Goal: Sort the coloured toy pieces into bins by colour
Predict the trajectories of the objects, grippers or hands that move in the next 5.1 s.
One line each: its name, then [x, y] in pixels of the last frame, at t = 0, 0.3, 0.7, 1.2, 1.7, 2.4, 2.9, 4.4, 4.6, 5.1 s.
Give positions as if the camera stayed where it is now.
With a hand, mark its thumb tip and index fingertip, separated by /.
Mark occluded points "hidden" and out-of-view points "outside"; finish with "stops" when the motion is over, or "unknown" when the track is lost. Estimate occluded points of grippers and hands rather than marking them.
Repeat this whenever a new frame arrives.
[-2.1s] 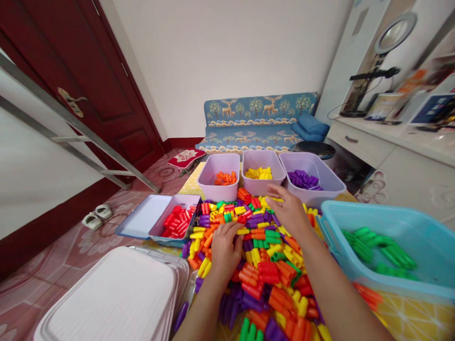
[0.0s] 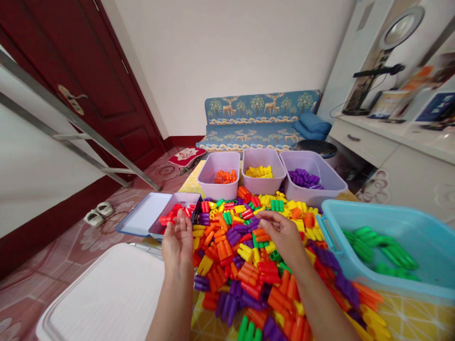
purple toy piece: [250, 225] [250, 225] [250, 225] [250, 225] [250, 225] [252, 229] [267, 234] [289, 194] hidden hidden
left hand: [172, 221]/[173, 219] [202, 216]/[205, 210] [239, 239]/[246, 225] [235, 242]/[246, 224] [244, 237]/[250, 224] [242, 237]/[250, 223] [242, 235]/[249, 225] [246, 235]/[253, 231] [246, 234]/[251, 230] [245, 235]/[242, 220]
right hand: [261, 220]/[257, 216] [264, 221]/[259, 215] [260, 230]/[255, 215] [253, 235]/[252, 217] [257, 233]/[252, 222] [254, 233]/[251, 225] [269, 235]/[263, 229] [289, 210]/[294, 195] [286, 209]/[293, 193] [263, 223]/[271, 209]

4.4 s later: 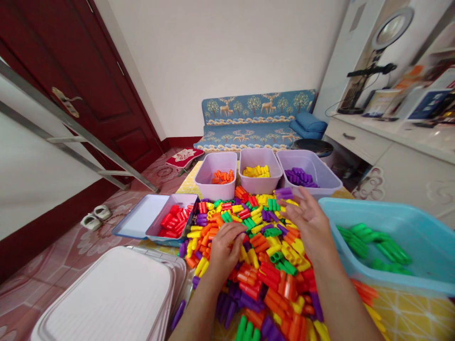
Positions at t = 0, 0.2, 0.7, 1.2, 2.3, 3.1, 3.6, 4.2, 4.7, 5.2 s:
left hand: [243, 235]/[250, 230] [243, 234]/[248, 229] [242, 234]/[240, 220] [238, 230]/[239, 218] [247, 245]/[239, 220] [250, 249]/[243, 228] [244, 245]/[236, 223] stops
right hand: [285, 209]/[289, 193] [282, 208]/[289, 192] [260, 222]/[268, 208] [254, 227]/[253, 206] [321, 290]/[314, 262] [277, 269]/[287, 240] [270, 227]/[269, 211] [272, 241]/[267, 230] stops

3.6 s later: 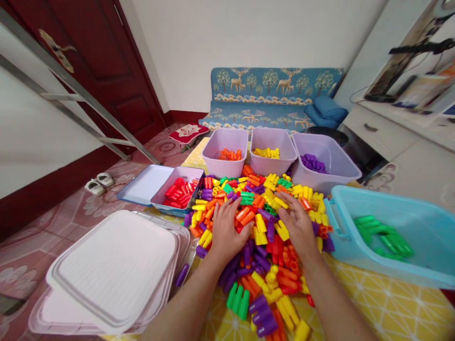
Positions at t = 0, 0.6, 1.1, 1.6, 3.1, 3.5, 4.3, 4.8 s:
yellow toy piece: hidden hidden hidden hidden hidden [279, 214] [284, 168] [284, 152]
left hand: [249, 222]/[243, 200] [249, 220]/[244, 202] [249, 220]/[244, 202] [249, 219]/[243, 203] [248, 221]/[246, 203] [248, 222]/[245, 204] [245, 217]/[242, 200] [254, 192]/[251, 170]
right hand: [280, 206]/[279, 192] [279, 220]/[275, 210] [279, 220]/[276, 211] [280, 219]/[276, 211] [270, 219]/[267, 205] [275, 217]/[272, 209] [289, 166]/[287, 165] [289, 170]/[291, 158]

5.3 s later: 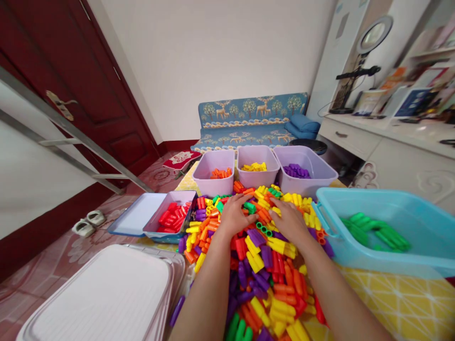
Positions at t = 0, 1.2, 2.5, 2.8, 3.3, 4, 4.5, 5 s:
green toy piece: [274, 194] [341, 188] hidden hidden hidden hidden hidden hidden
yellow toy piece: hidden hidden [255, 197] [261, 202] [269, 195] [257, 164] hidden hidden
yellow toy piece: hidden hidden hidden hidden [248, 201] [249, 206] [253, 210] [265, 202]
left hand: [257, 217]/[254, 197] [259, 211]/[262, 202] [255, 205]/[253, 197] [258, 209]/[258, 203] [249, 205]/[251, 194] [245, 198]/[247, 194] [249, 200]/[251, 197] [237, 202]/[243, 196]
right hand: [271, 211]/[269, 199] [335, 188]/[319, 186] [259, 210]/[258, 194] [262, 205]/[259, 195] [270, 201]/[269, 195] [266, 206]/[266, 191] [253, 216]/[249, 196] [267, 205]/[267, 204]

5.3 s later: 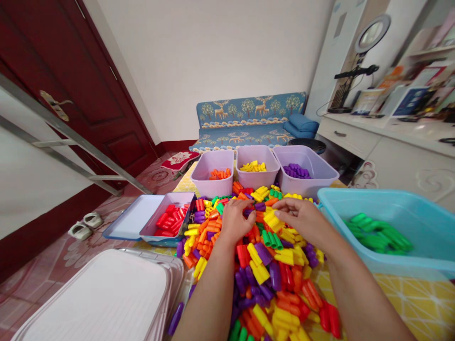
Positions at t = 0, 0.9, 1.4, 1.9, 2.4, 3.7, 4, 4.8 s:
red toy piece: hidden [249, 210] [228, 200] [184, 197] hidden hidden hidden hidden
orange toy piece: hidden hidden hidden hidden hidden [242, 200] [243, 201] [235, 216]
left hand: [253, 213]/[256, 203] [250, 215]/[252, 200] [232, 198]/[231, 194] [177, 197]/[186, 193] [238, 215]/[248, 197] [245, 204]/[242, 193] [246, 205]/[243, 194] [235, 222]/[242, 216]
right hand: [276, 213]/[272, 211] [259, 220]/[255, 203] [258, 218]/[253, 209] [258, 218]/[254, 211] [257, 218]/[253, 211] [274, 213]/[269, 207] [280, 219]/[276, 219] [274, 220]/[270, 222]

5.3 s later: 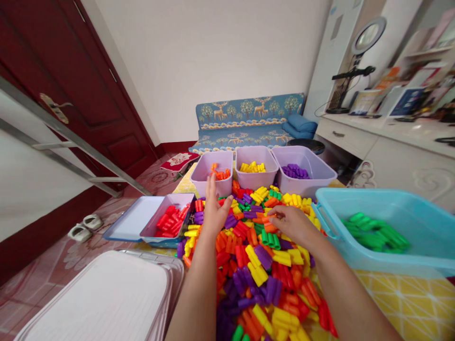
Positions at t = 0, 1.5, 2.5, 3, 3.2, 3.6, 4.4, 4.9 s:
red toy piece: hidden [227, 206] [257, 207] [259, 206] [251, 206] [154, 206] hidden hidden
left hand: [233, 197]/[217, 174] [227, 210]/[226, 199] [255, 209]/[256, 206] [252, 206]/[254, 207] [255, 209]/[254, 205] [160, 203]/[173, 195] [242, 218]/[246, 200] [243, 221]/[253, 201]
right hand: [272, 218]/[267, 220] [267, 222]/[264, 210] [258, 212]/[255, 204] [260, 210]/[257, 200] [257, 214]/[255, 198] [266, 203]/[267, 192] [261, 216]/[260, 204] [259, 221]/[258, 202]

